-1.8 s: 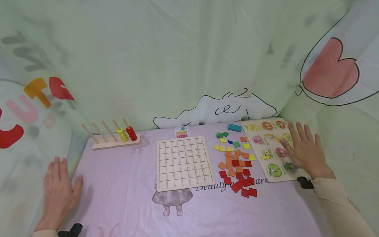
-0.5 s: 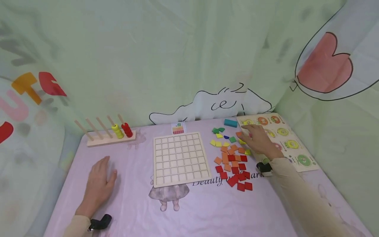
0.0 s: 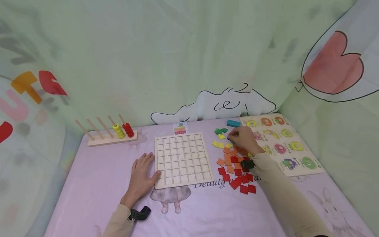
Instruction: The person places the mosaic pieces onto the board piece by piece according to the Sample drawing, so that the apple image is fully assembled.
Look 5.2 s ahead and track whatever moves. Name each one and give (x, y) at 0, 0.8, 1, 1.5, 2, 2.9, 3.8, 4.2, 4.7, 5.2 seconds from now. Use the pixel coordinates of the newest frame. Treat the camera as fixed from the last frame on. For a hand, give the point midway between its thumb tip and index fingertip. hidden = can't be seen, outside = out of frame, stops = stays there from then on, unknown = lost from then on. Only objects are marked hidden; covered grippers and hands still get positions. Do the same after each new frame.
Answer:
blue mosaic piece: (229, 138) (228, 135) (216, 135) (190, 136) (173, 143) stops
green quarter-circle mosaic piece: (221, 131) (221, 131) (221, 131) (221, 131) (221, 131) (221, 131) (221, 131) (221, 130) (221, 129) (211, 125)
right hand: (237, 136) (236, 135) (229, 133) (199, 136) (182, 143) (182, 144) (224, 129) (227, 130) (229, 128) (220, 123)

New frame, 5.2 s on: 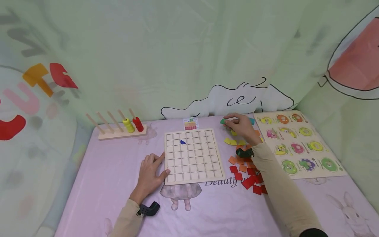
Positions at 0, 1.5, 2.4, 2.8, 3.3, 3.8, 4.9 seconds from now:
green quarter-circle mosaic piece: (223, 122) (190, 135) stops
green square mosaic piece: (229, 128) (229, 128) (229, 126) (214, 124) (197, 133) stops
right hand: (233, 120) (201, 133) (238, 125) (222, 124) (207, 132) (206, 133) (245, 128)

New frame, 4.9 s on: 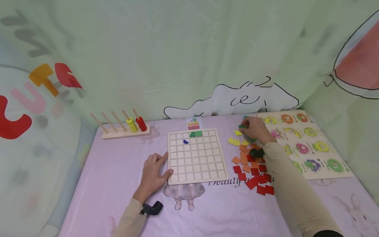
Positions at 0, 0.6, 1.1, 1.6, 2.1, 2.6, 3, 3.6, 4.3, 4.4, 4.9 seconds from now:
green quarter-circle mosaic piece: (242, 126) (229, 124) (207, 133) (200, 138) stops
green square mosaic piece: (252, 138) (252, 138) (252, 138) (252, 138) (252, 138) (252, 138) (252, 138) (227, 129) (195, 138) stops
right hand: (249, 128) (238, 124) (216, 133) (208, 138) (209, 137) (247, 130) (259, 138) (236, 129) (204, 138) stops

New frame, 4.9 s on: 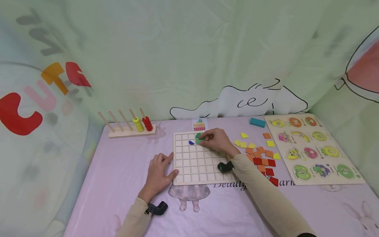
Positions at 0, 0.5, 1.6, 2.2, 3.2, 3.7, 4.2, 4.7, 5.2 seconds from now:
yellow mosaic piece: (244, 135) hidden (242, 130) (241, 125) (200, 136) (181, 149) stops
right hand: (209, 141) (225, 131) (250, 130) (248, 125) (210, 137) (191, 149) (189, 149) (189, 149) (208, 141)

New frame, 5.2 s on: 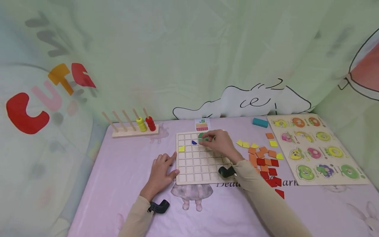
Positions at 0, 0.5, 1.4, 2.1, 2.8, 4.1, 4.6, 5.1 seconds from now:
yellow mosaic piece: (246, 145) (245, 144) (229, 139) (192, 147) (188, 148) stops
right hand: (210, 141) (254, 144) (237, 139) (202, 148) (199, 149) (205, 143) (248, 137) (248, 143)

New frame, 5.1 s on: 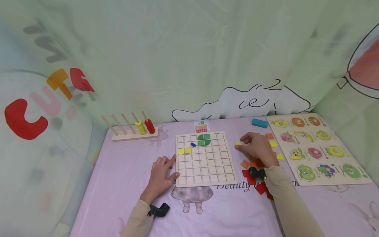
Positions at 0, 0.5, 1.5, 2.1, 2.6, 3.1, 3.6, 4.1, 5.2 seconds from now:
yellow mosaic piece: (239, 143) (231, 141) (231, 141) (229, 134) (215, 138) (198, 148) (196, 150) stops
right hand: (247, 143) (244, 142) (239, 142) (238, 134) (223, 139) (207, 149) (206, 151) (204, 150) (269, 140)

